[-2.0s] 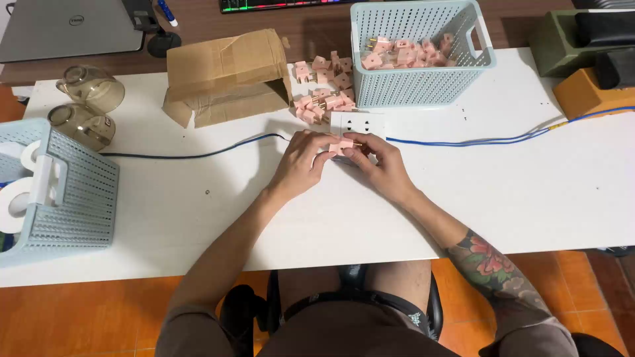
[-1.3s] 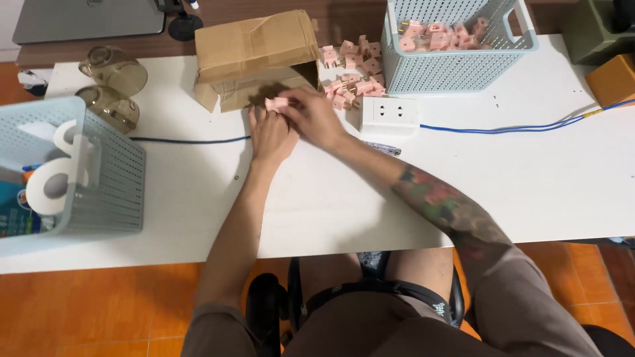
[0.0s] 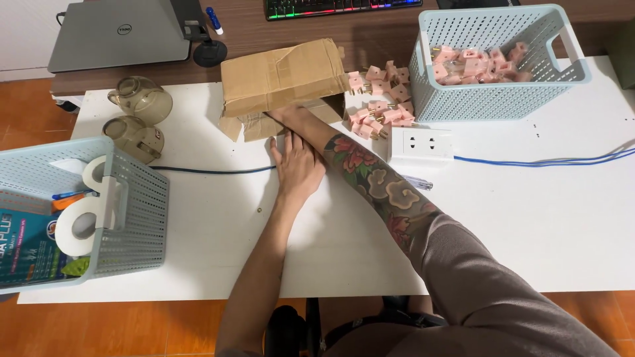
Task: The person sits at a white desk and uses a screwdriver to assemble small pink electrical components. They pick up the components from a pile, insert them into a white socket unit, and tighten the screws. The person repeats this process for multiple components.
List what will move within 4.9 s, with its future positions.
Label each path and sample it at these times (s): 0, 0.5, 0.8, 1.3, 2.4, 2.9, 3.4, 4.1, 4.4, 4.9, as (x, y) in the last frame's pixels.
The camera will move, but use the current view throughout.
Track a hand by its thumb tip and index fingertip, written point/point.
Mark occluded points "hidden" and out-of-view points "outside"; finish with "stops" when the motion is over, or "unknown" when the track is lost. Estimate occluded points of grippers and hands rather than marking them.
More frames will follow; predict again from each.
dark blue cable with stripped end: (243, 172) (243, 172) (243, 172) (252, 181) (262, 184) stops
left hand: (314, 150)/(313, 133) (316, 155)/(314, 141) (346, 163)/(334, 158) (363, 178)/(359, 175) (378, 183)/(373, 186) stops
right hand: (267, 110)/(265, 100) (316, 152)/(310, 137) (428, 163)/(414, 160) (409, 173)/(405, 166) (396, 186)/(401, 174) (393, 186)/(395, 178) stops

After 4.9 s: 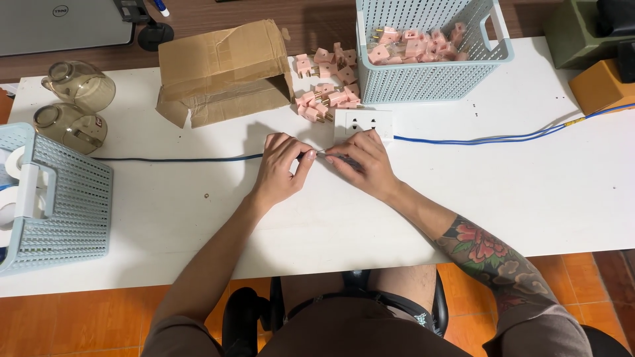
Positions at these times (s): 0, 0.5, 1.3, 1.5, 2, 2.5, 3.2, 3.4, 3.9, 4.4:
right hand: (328, 158)/(330, 152) (328, 158)/(330, 156) (326, 159)/(326, 157) (326, 159)/(328, 155) (328, 156)/(330, 153) (329, 154)/(331, 151) (330, 153)/(332, 148) (330, 153)/(331, 149) (330, 153)/(331, 149) (330, 155)/(335, 140)

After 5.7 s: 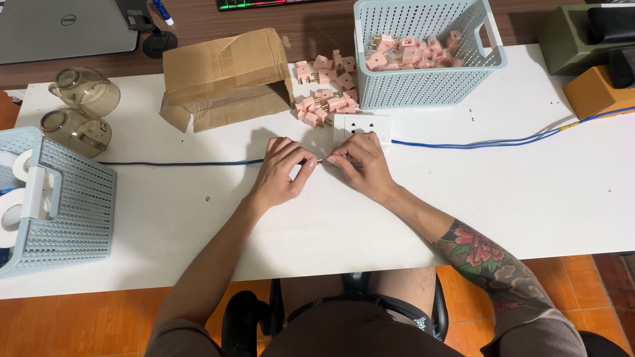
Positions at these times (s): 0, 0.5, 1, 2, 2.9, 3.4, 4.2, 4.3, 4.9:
pink plug: (311, 119) (311, 119) (311, 119) (311, 119) (311, 119) (311, 120) (330, 136) (336, 143) (346, 161)
clear-handled screwdriver: (353, 165) (353, 165) (353, 165) hidden (352, 163) (373, 144) (411, 114) (405, 116) (394, 136)
left hand: (316, 161)/(314, 164) (316, 161)/(315, 164) (316, 162)/(316, 165) (317, 162)/(316, 164) (311, 133)/(312, 114) (310, 132)/(307, 116) (331, 139)/(337, 122) (343, 151)/(345, 128) (347, 151)/(353, 148)
right hand: (329, 157)/(333, 157) (329, 157)/(333, 157) (329, 157)/(333, 158) (329, 159)/(331, 160) (357, 167)/(363, 158) (371, 151)/(373, 139) (400, 112)/(404, 109) (399, 112)/(399, 106) (397, 141)/(414, 112)

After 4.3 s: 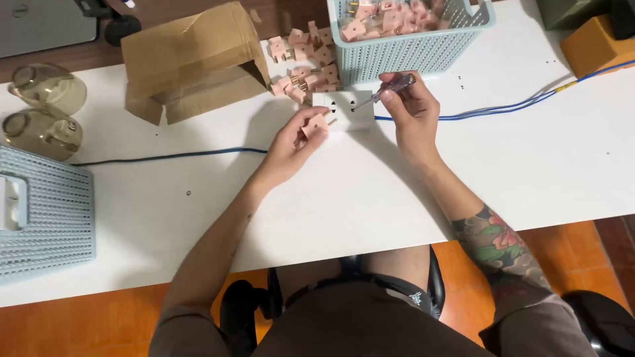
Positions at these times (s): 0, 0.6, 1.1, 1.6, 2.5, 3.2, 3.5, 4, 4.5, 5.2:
pink plug: (316, 126) (327, 144) (324, 145) (326, 151) (332, 160) stops
clear-handled screwdriver: (385, 91) (372, 116) (369, 113) (351, 133) (339, 147) stops
left hand: (323, 135)/(323, 110) (327, 135)/(334, 130) (343, 157)/(337, 126) (340, 161)/(335, 140) (350, 175)/(336, 154) (341, 174)/(332, 163) stops
right hand: (379, 88)/(379, 81) (377, 120)/(393, 87) (373, 117)/(389, 85) (350, 139)/(357, 114) (337, 149)/(334, 135) (334, 147)/(333, 137) (342, 146)/(327, 133) (337, 152)/(328, 136) stops

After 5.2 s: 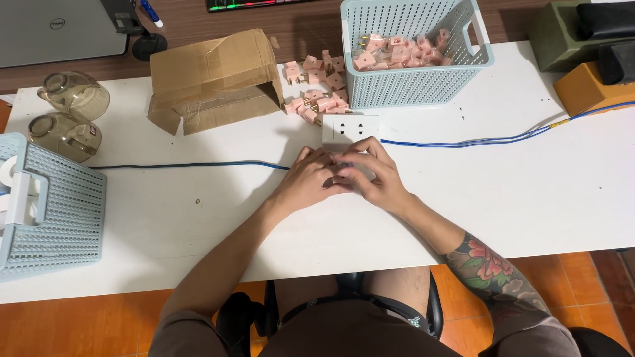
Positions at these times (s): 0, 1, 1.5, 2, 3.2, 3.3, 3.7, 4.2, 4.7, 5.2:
pink plug: (340, 180) (339, 179) (340, 178) (339, 180) (339, 179) (341, 178) (341, 178) (345, 176) (345, 176) (331, 158)
clear-handled screwdriver: (346, 168) (348, 165) (347, 163) (346, 166) (345, 166) (347, 163) (347, 164) (362, 154) (386, 139) (389, 149)
left hand: (352, 192)/(339, 175) (349, 190)/(341, 173) (347, 190)/(338, 173) (349, 190)/(340, 173) (349, 190)/(338, 172) (348, 190)/(338, 173) (348, 190)/(339, 172) (348, 186)/(336, 175) (346, 168)/(349, 160) (326, 148)/(334, 139)
right hand: (344, 169)/(338, 156) (345, 169)/(339, 153) (345, 166)/(335, 148) (343, 171)/(337, 154) (344, 170)/(339, 155) (348, 168)/(342, 151) (347, 167)/(342, 152) (364, 154)/(364, 137) (389, 140)/(396, 119) (365, 138)/(363, 133)

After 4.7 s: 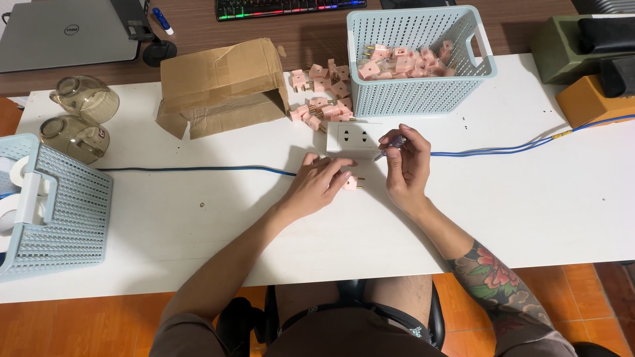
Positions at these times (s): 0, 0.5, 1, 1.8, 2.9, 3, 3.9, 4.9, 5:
pink plug: (349, 182) (335, 164) (316, 146) (340, 173) (337, 182) stops
clear-handled screwdriver: (390, 147) (393, 156) (381, 182) (375, 177) (374, 179) (375, 179) (392, 167) (360, 158) (356, 161)
left hand: (350, 175)/(353, 167) (331, 154)/(338, 146) (303, 135)/(313, 130) (338, 162)/(339, 157) (335, 196)/(339, 168) (335, 196)/(337, 167) (341, 199)/(336, 176) (347, 192)/(336, 181) (347, 192)/(334, 180)
right hand: (393, 148)/(400, 127) (370, 145)/(367, 141) (357, 189)/(352, 189) (346, 186)/(348, 165) (343, 190)/(342, 174) (344, 188)/(344, 173) (360, 168)/(370, 163) (352, 164)/(348, 143) (352, 166)/(347, 147)

